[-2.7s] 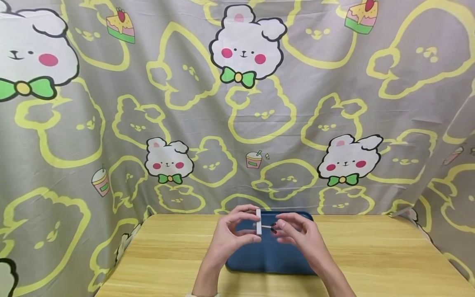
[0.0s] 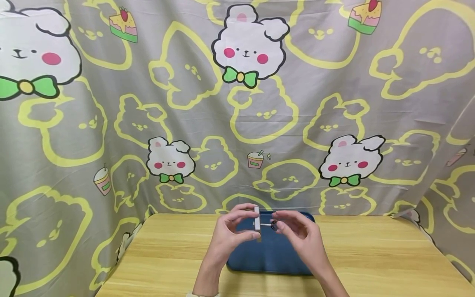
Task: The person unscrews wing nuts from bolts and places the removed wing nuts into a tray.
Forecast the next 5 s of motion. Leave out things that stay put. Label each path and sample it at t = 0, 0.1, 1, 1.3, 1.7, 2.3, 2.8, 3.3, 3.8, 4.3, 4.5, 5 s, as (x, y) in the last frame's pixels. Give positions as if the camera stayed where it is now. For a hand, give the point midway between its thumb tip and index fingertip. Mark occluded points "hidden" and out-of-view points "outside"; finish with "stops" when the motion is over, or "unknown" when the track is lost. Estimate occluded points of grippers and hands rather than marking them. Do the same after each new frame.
gray plate with bolt: (258, 222) (258, 222) (266, 228) (263, 225) (258, 224) (256, 224) (256, 223) (259, 224) (263, 226) (263, 226) (263, 225) (259, 224)
black wing nut: (273, 225) (273, 225) (278, 234) (278, 232) (276, 228) (274, 227) (273, 227) (274, 228) (277, 231) (278, 231) (277, 231) (275, 228)
left hand: (260, 226) (260, 227) (268, 233) (265, 230) (259, 225) (257, 223) (257, 225) (262, 229) (265, 232) (266, 231) (265, 230) (261, 226)
right hand: (278, 221) (278, 221) (275, 232) (276, 230) (273, 230) (270, 233) (270, 230) (279, 219) (276, 229) stops

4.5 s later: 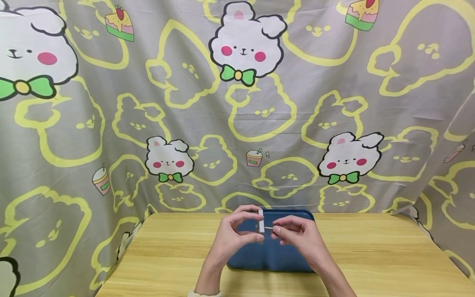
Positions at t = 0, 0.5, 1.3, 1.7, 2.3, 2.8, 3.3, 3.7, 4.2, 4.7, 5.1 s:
gray plate with bolt: (261, 224) (258, 222) (256, 221) (258, 221) (260, 223) (258, 221) (258, 224) (255, 239) (264, 266) (278, 285) (278, 292)
black wing nut: (276, 229) (274, 226) (272, 226) (273, 226) (276, 228) (275, 226) (280, 228) (281, 229) (286, 232) (282, 245) (273, 243)
left hand: (264, 229) (260, 224) (258, 224) (260, 226) (263, 228) (261, 226) (260, 222) (258, 239) (268, 267) (281, 285) (281, 289)
right hand: (274, 227) (272, 229) (271, 230) (276, 220) (274, 226) (273, 228) (279, 231) (279, 235) (284, 237) (281, 250) (272, 246)

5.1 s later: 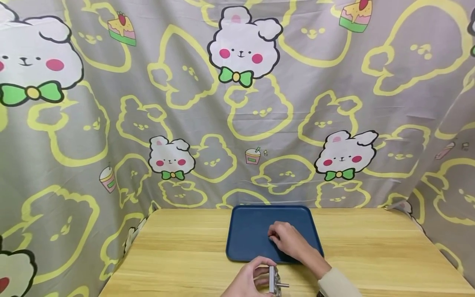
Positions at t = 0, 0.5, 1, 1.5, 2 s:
right hand: (270, 240) (268, 240) (271, 240) (283, 249) (294, 261)

